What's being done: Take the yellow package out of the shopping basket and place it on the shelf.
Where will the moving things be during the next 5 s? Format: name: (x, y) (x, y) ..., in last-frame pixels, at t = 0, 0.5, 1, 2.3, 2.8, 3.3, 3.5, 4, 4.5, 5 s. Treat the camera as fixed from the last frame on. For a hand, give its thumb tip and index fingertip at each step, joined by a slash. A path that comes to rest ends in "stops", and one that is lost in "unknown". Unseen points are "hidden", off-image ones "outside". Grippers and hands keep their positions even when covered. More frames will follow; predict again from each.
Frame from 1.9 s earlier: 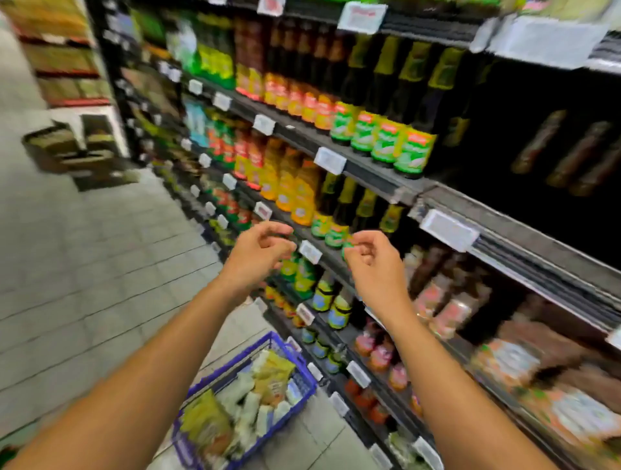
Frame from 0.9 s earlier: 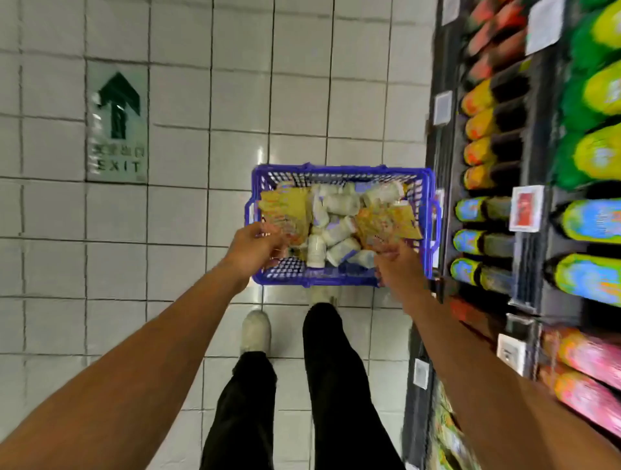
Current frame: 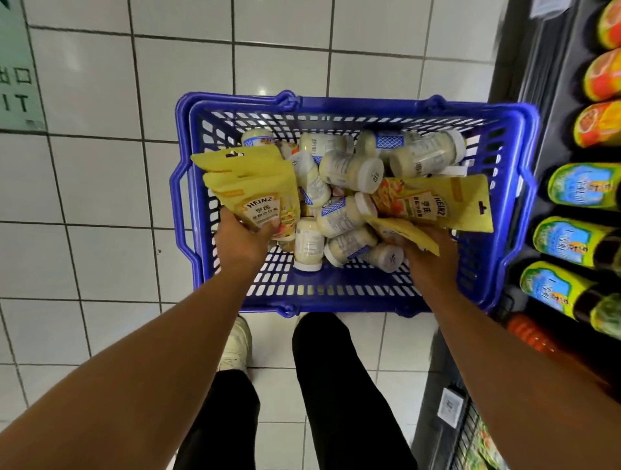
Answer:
yellow Heinz pouch: (257, 199) (281, 189) outside hidden hidden hidden hidden hidden hidden hidden
yellow Heinz pouch: (403, 234) (429, 219) outside hidden hidden hidden hidden hidden hidden hidden
left hand: (279, 221)/(246, 210) (295, 222)/(279, 196) outside/(406, 410) unknown
right hand: (399, 230)/(402, 219) (416, 236)/(418, 225) unknown

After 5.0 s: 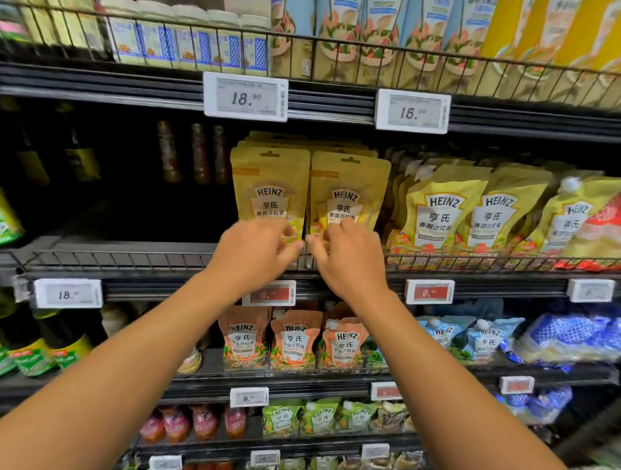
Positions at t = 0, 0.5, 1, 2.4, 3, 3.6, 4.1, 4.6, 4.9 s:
yellow Heinz pouch: (345, 201) (344, 200) (342, 195) (336, 211) stops
left hand: (303, 239)/(289, 234) (306, 259)/(276, 256) (309, 278)/(291, 245) (25, 353)/(24, 334) outside outside outside outside outside
right hand: (312, 234)/(329, 239) (290, 245)/(330, 260) (289, 260)/(327, 257) (33, 333)/(41, 329) outside outside outside outside outside

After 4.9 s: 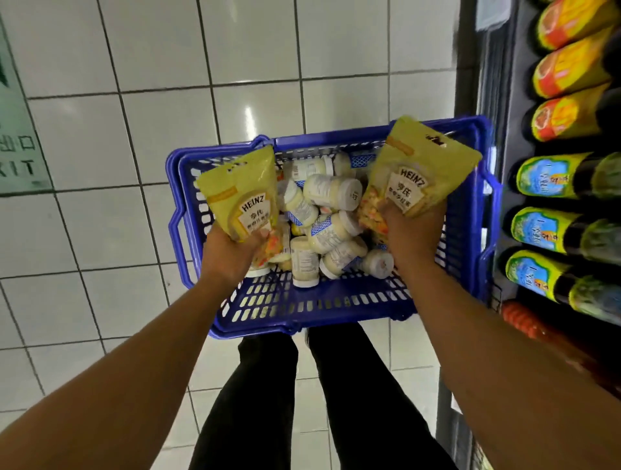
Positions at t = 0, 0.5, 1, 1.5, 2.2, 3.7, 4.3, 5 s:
yellow Heinz pouch: (247, 206) (355, 263) hidden hidden hidden hidden hidden hidden
yellow Heinz pouch: (412, 179) (499, 341) hidden hidden hidden hidden hidden hidden
left hand: (264, 230)/(250, 215) (343, 292)/(352, 267) unknown
right hand: (382, 203)/(415, 191) (459, 342)/(444, 306) unknown

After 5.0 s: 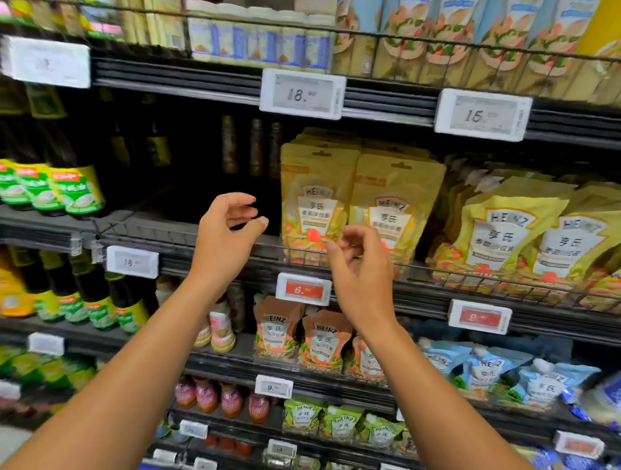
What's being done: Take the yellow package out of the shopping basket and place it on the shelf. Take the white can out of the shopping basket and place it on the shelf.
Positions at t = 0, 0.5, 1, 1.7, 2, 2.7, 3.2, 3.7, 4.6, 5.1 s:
left hand: (264, 219)/(255, 200) (102, 321)/(94, 308) outside outside outside outside outside outside outside outside
right hand: (331, 242)/(338, 232) (139, 302)/(134, 297) outside outside outside outside outside outside outside outside

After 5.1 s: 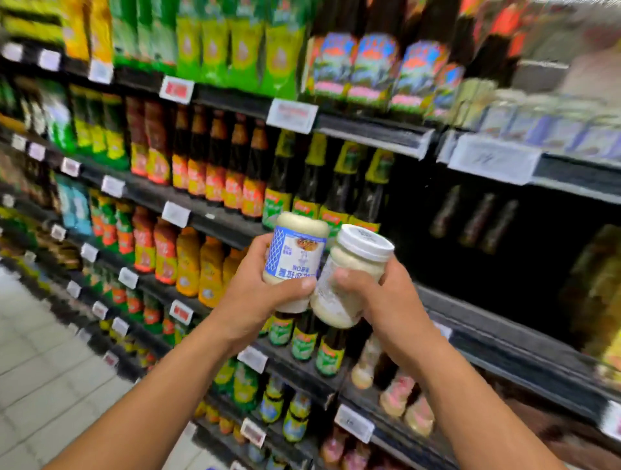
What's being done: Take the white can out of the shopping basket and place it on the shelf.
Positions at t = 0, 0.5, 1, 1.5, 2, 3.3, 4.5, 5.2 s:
white jar with blue label: (295, 260) (462, 141) outside (590, 47) (547, 106) (550, 117) (505, 121) (496, 121)
white jar with blue label: (350, 275) (580, 154) outside outside outside (618, 119) (547, 123) (534, 124)
left hand: (311, 288)/(296, 246) (526, 165)/(469, 115) outside (619, 42)/(588, 21) (586, 102)/(574, 67) (554, 115)/(590, 76) (508, 120)/(528, 87) (498, 121)/(516, 89)
right hand: (336, 280)/(337, 246) (556, 149)/(524, 120) outside outside (603, 114)/(611, 113) outside/(617, 77) (558, 113)/(557, 93) (540, 115)/(540, 94)

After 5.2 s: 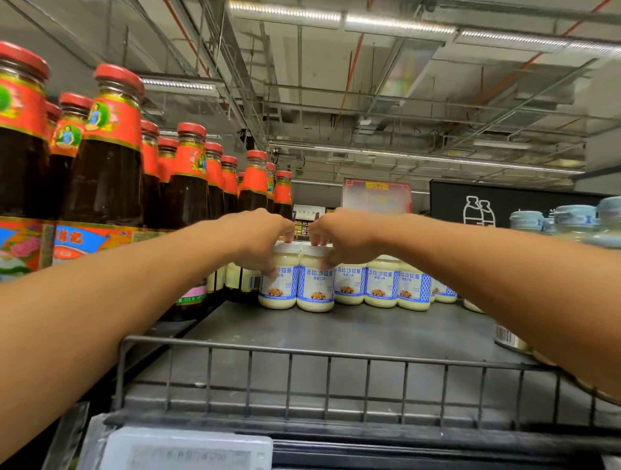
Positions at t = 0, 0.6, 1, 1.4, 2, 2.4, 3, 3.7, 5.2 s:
left hand: (277, 279)/(289, 240) (294, 257)/(302, 220) (316, 251)/(322, 218) (257, 330)/(254, 278) unknown
right hand: (318, 268)/(313, 243) (286, 249)/(296, 229) (296, 228)/(309, 222) (218, 290)/(236, 284) unknown

